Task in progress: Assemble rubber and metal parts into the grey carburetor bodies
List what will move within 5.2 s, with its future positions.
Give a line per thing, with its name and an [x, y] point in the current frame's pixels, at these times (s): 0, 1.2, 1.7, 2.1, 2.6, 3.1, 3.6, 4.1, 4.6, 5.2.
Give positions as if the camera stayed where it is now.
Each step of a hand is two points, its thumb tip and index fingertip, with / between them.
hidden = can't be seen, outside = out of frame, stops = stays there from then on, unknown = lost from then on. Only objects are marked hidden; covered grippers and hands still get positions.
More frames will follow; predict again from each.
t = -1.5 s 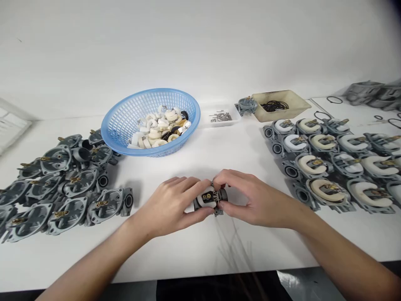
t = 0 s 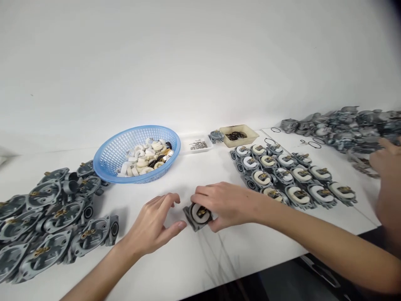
grey carburetor body with white float: [199, 214] [283, 144] [288, 145] stops
grey carburetor body: [69, 187] [69, 187] [69, 187] [69, 187] [50, 192] [51, 184] [149, 226] [194, 214] stops
left hand: [184, 219]/[180, 204] [183, 216]/[183, 203] [188, 217]/[185, 205] [134, 196]/[131, 186] [57, 200]/[69, 174] [37, 193]/[56, 170] [129, 242]/[160, 205] [191, 227]/[198, 205] [197, 231]/[200, 200] [199, 233]/[193, 201]
right hand: [212, 224]/[198, 206] [278, 130]/[279, 133] unknown

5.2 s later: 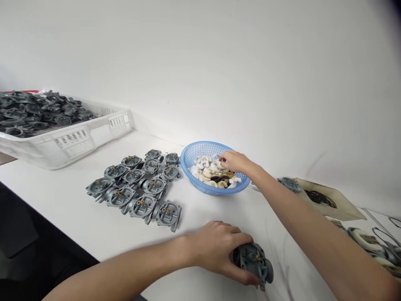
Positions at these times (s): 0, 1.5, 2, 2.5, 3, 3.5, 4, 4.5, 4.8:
small metal hinge pin: hidden hidden hidden hidden hidden hidden hidden [283, 239] [268, 260]
left hand: [260, 296]/[253, 247] [253, 283]/[255, 246] [246, 280]/[248, 249] [246, 276]/[253, 248] [250, 271]/[254, 251] [253, 276]/[253, 251] [254, 277]/[253, 250] [255, 273]/[253, 251] [251, 271]/[254, 251]
right hand: [220, 164]/[221, 160] [261, 247]/[274, 265] [261, 275]/[254, 259] [267, 277]/[253, 249] [301, 214]/[290, 202] [266, 187]/[267, 183] [265, 183]/[266, 180] [286, 239]/[286, 240] [273, 263]/[275, 264]

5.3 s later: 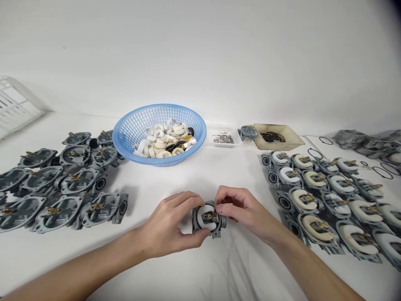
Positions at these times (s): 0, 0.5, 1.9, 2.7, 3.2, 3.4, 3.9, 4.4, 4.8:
right hand: [216, 207]/[220, 211] [218, 210]/[222, 214] [221, 203]/[214, 204] [220, 225]/[211, 204] [220, 226]/[212, 205] [220, 227]/[211, 205] [220, 228]/[214, 205] [220, 231]/[218, 214] [220, 228]/[218, 213]

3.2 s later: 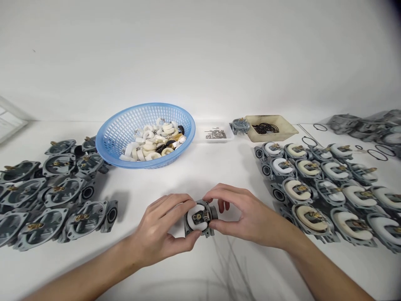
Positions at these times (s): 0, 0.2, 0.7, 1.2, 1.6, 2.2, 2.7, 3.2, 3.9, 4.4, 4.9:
left hand: [196, 224]/[198, 206] [196, 224]/[199, 206] [196, 231]/[198, 203] [201, 231]/[200, 203] [200, 233]/[201, 204] [201, 233]/[200, 203] [202, 235]/[201, 203] [204, 237]/[200, 202] [204, 239]/[201, 202] [205, 238]/[201, 202] [201, 237]/[200, 204]
right hand: [211, 226]/[202, 205] [211, 227]/[202, 205] [211, 227]/[204, 205] [212, 231]/[209, 214] [212, 228]/[208, 213] [212, 227]/[210, 216] stops

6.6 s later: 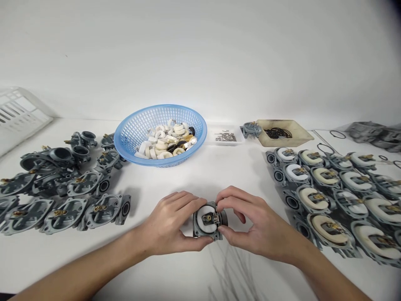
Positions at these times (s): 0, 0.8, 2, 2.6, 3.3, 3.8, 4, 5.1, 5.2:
left hand: [212, 238]/[211, 205] [200, 238]/[210, 202] [203, 232]/[210, 205] stops
right hand: [224, 226]/[218, 217] [219, 237]/[209, 207] [224, 231]/[220, 220] [227, 227]/[220, 219] [226, 225]/[214, 215] [225, 225]/[214, 218] [226, 224]/[214, 217] [225, 229]/[210, 209] [224, 227]/[210, 209]

